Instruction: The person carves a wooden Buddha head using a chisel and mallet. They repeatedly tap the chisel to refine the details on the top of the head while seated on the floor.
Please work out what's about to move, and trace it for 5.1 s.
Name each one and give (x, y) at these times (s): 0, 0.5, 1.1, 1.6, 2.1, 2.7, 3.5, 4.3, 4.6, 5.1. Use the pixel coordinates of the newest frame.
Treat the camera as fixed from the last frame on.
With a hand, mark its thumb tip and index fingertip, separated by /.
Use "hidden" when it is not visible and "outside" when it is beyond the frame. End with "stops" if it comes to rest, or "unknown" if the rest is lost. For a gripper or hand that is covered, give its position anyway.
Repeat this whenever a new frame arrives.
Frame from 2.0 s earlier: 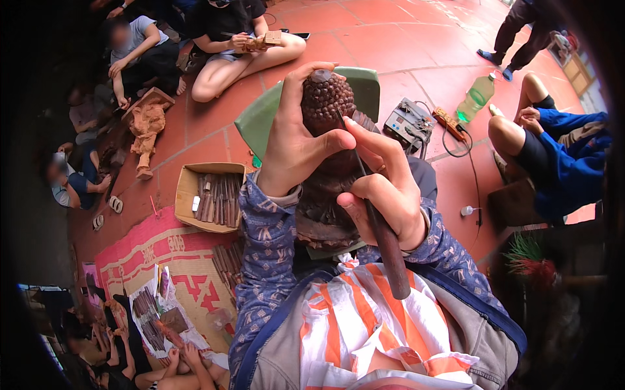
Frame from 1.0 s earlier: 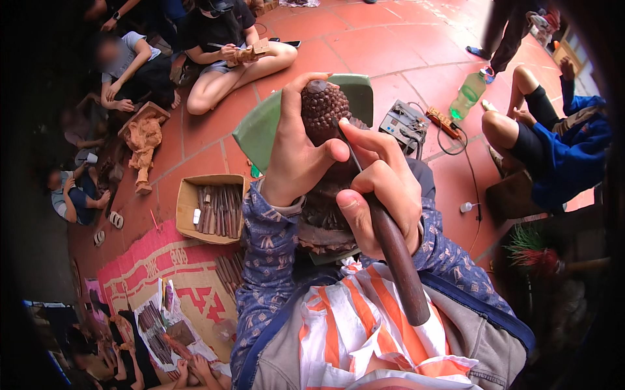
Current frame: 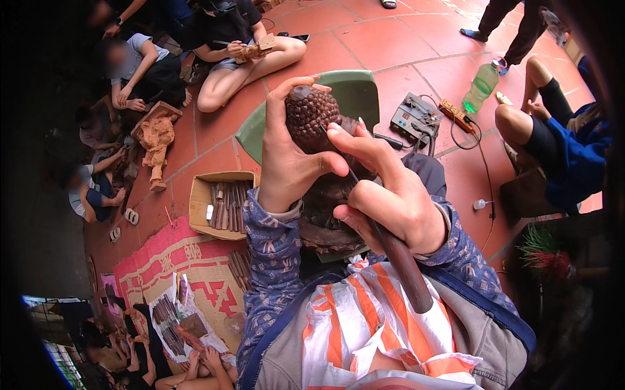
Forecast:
dark wooden Buddha statue: (329, 177) (331, 178) (334, 170) (336, 170) (338, 169) (349, 167) (349, 168) hidden hidden (346, 162)
wooden-handled chisel: (378, 220) (378, 224) (392, 197) (393, 197) (395, 195) (411, 176) (404, 166) (399, 147) stops
left hand: (354, 174)/(306, 77) (358, 170)/(307, 77) (350, 162)/(298, 78) (347, 162)/(299, 78) (351, 154)/(298, 79) (361, 163)/(297, 80) (355, 166)/(292, 78) unknown
right hand: (338, 212)/(361, 194) (330, 224)/(360, 209) (372, 228)/(354, 191) (353, 216)/(360, 194) (344, 199)/(365, 186) (388, 196)/(382, 167) (390, 180)/(382, 171) (407, 143)/(391, 156) (404, 140)/(389, 154) (401, 144)/(388, 157)

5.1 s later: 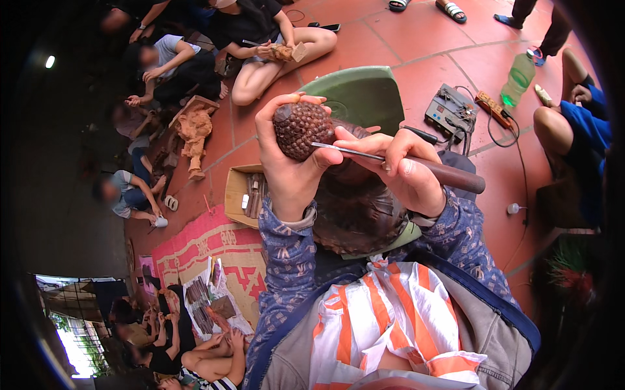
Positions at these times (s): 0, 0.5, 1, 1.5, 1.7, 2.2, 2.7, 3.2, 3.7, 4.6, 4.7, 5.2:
wooden-handled chisel: (401, 163) (403, 163) (405, 160) (404, 165) (405, 163) (423, 149) (398, 188) (398, 183) (404, 180) (404, 187) (404, 187) (423, 119)
left hand: (350, 163)/(292, 94) (352, 166)/(292, 94) (349, 163)/(289, 95) (350, 172)/(288, 95) (351, 166)/(290, 94) (354, 170)/(291, 93) (354, 166)/(294, 95) (351, 164)/(294, 95) (351, 158)/(293, 94) (344, 161)/(289, 95) (343, 160)/(290, 95) (343, 145)/(290, 94)
right hand: (406, 160)/(394, 172) (403, 158)/(391, 172) (401, 155)/(392, 169) (412, 176)/(392, 178) (406, 172)/(390, 176) (429, 179)/(405, 156) (381, 211)/(372, 199) (390, 207)/(376, 197) (393, 199)/(382, 192) (381, 203)/(381, 193) (380, 202)/(380, 194) (368, 140)/(372, 143)

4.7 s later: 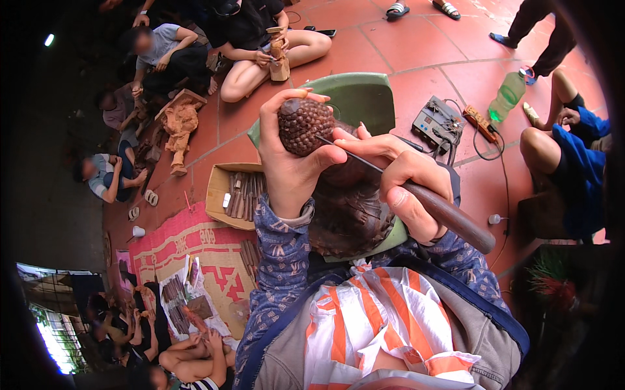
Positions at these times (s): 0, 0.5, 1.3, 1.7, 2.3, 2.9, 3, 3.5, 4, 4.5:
wooden-handled chisel: (406, 187) (433, 125) (415, 175) (412, 167) (400, 106) (411, 151) (411, 135) (397, 100) (396, 104) (444, 139)
left hand: (349, 158)/(297, 91) (352, 143)/(298, 91) (358, 154)/(298, 89) (357, 151)/(299, 87) (352, 137)/(294, 91) (350, 144)/(292, 89) (349, 140)/(292, 90) (348, 133)/(290, 91) (348, 135)/(290, 91) (334, 130)/(294, 91)
right hand: (384, 201)/(382, 193) (382, 139)/(381, 143) (399, 189)/(392, 182) (394, 181)/(389, 176) (408, 125)/(400, 135) (391, 172)/(387, 167) (396, 158)/(390, 154) (402, 122)/(392, 130) (400, 123)/(389, 132) (442, 150)/(418, 146)

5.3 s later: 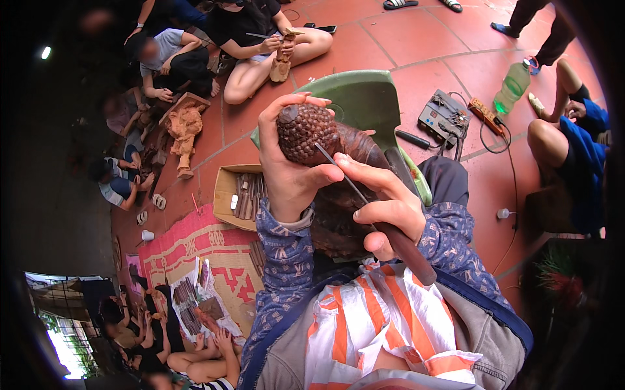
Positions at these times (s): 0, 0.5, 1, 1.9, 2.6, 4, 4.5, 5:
dark wooden Buddha statue: (339, 185) (338, 186) (336, 184) (352, 180) (340, 182) stops
wooden-handled chisel: (379, 216) (380, 218) (389, 215) (412, 203) (387, 212) (405, 198) (404, 207) (403, 209)
left hand: (345, 183)/(294, 92) (346, 182)/(296, 93) (350, 174)/(296, 94) (354, 201)/(296, 97) (352, 191)/(296, 95) (355, 183)/(296, 96) stops
right hand: (371, 261)/(355, 215) (369, 237)/(358, 218) (368, 220)/(372, 213) (403, 215)/(395, 203) (374, 219)/(370, 213) (384, 212)/(395, 202) (375, 208)/(389, 197) (375, 218)/(387, 203)

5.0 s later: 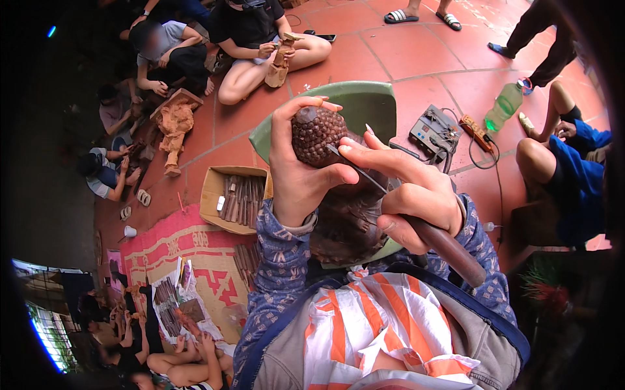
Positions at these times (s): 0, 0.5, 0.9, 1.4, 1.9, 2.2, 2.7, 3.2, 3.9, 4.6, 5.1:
wooden-handled chisel: (407, 214) (411, 220) (404, 214) (375, 240) (371, 251) (374, 254) (382, 252) (385, 247) (395, 243) (382, 248) (378, 247)
left hand: (360, 185)/(313, 99) (361, 181)/(313, 99) (363, 188)/(315, 97) (362, 184)/(323, 94) (360, 183)/(325, 94) (367, 183)/(327, 95) (364, 190)/(324, 92) (364, 195)/(320, 94) (364, 195)/(320, 94) (360, 197)/(314, 93) (357, 198)/(316, 92)
right hand: (382, 222)/(391, 209) (381, 222)/(398, 212) (373, 221)/(389, 195) (338, 247)/(359, 223) (341, 232)/(358, 228) (342, 231)/(357, 227) (344, 227)/(359, 223) (349, 230)/(363, 224) (357, 239)/(373, 232) (353, 230)/(369, 226) (324, 241)/(357, 224)

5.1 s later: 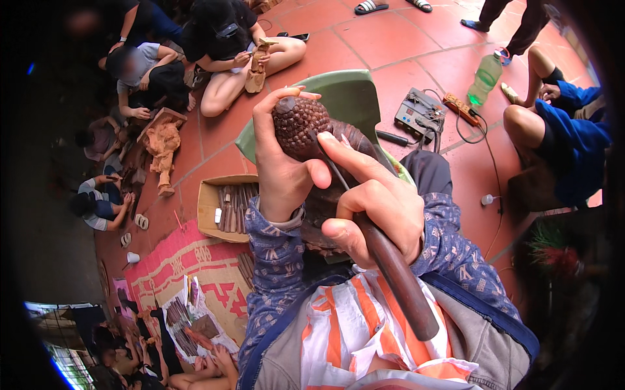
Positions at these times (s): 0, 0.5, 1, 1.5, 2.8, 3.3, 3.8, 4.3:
dark wooden Buddha statue: (333, 183) (340, 175) (341, 167) (348, 169) (345, 166) stops
wooden-handled chisel: (371, 230) (407, 187) (418, 171) (411, 169) (382, 141) (381, 142) (386, 142) (397, 151)
left hand: (340, 181)/(288, 85) (352, 170)/(284, 91) (352, 156)/(276, 92) (348, 175)/(270, 89) (347, 145)/(272, 91) (348, 143)/(273, 90) (349, 143)/(272, 91) (350, 150)/(274, 90)
right hand: (314, 231)/(346, 210) (398, 203)/(376, 193) (412, 181)/(388, 179) (422, 169)/(380, 171) (391, 141)/(376, 132) (389, 146)/(379, 134) (388, 156)/(381, 138) (396, 162)/(384, 147)

